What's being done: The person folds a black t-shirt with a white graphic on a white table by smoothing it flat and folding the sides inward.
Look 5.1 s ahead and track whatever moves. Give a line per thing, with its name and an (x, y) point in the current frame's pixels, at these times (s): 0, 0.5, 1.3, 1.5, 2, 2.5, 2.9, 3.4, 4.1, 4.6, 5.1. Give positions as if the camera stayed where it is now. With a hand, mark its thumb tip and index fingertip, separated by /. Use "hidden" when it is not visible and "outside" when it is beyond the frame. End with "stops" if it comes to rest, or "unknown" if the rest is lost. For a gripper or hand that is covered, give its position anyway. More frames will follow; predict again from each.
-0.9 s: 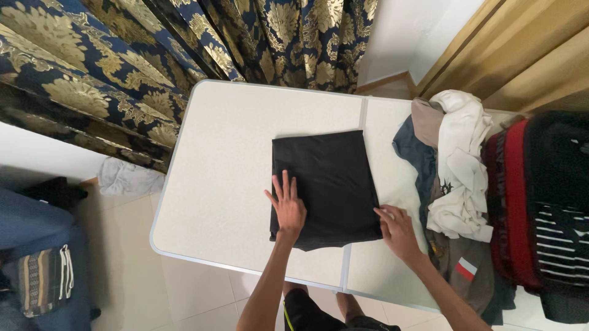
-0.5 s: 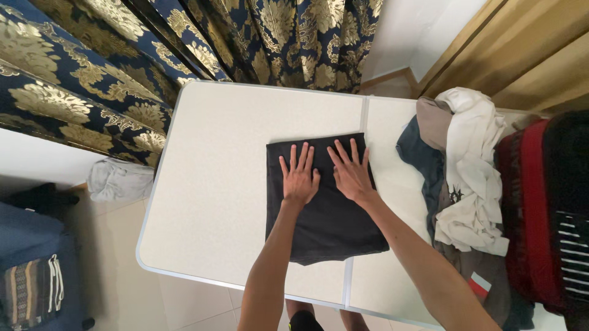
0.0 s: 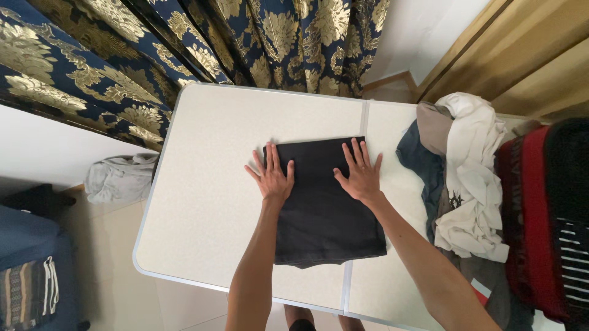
black t-shirt: (324, 202) (324, 202) (324, 202) (324, 202) (324, 202) (324, 202) (318, 206) (318, 209) (320, 210) (319, 218) (315, 222)
left hand: (291, 162)/(271, 145) (317, 227)/(310, 207) (279, 266)/(270, 257) (279, 267)/(271, 266) (279, 270)/(266, 262) (280, 264)/(269, 264) (281, 265)/(268, 264) (280, 271)/(265, 267) (270, 283)/(277, 267) (271, 281)/(271, 264) (260, 268)/(255, 255)
right hand: (336, 171)/(345, 145) (328, 228)/(333, 207) (357, 240)/(366, 217) (362, 245)/(370, 224) (363, 246)/(371, 226) (367, 247)/(382, 228) (368, 245)/(382, 234) (367, 255)/(383, 231) (386, 243)/(367, 240) (378, 257)/(377, 241) (374, 250)/(379, 239)

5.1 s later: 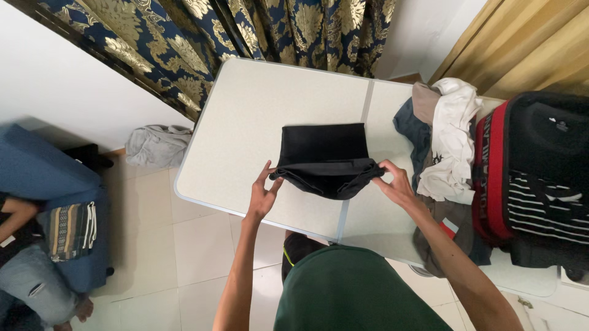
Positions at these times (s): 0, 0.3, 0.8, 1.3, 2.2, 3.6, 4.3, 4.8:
black t-shirt: (326, 163) (323, 170) (326, 175) (327, 177) (327, 173) (325, 167) stops
left hand: (282, 178)/(279, 170) (278, 176)/(276, 178) (291, 169)/(288, 172) (282, 164)/(284, 166) (282, 168)/(274, 161) (311, 171)/(291, 148) (312, 167)/(295, 144) (325, 164)/(318, 146)
right hand: (373, 178)/(378, 169) (374, 176)/(377, 173) (359, 159)/(362, 164) (366, 154)/(366, 157) (361, 156)/(365, 149) (336, 167)/(349, 142) (337, 163)/(349, 140) (337, 161)/(338, 144)

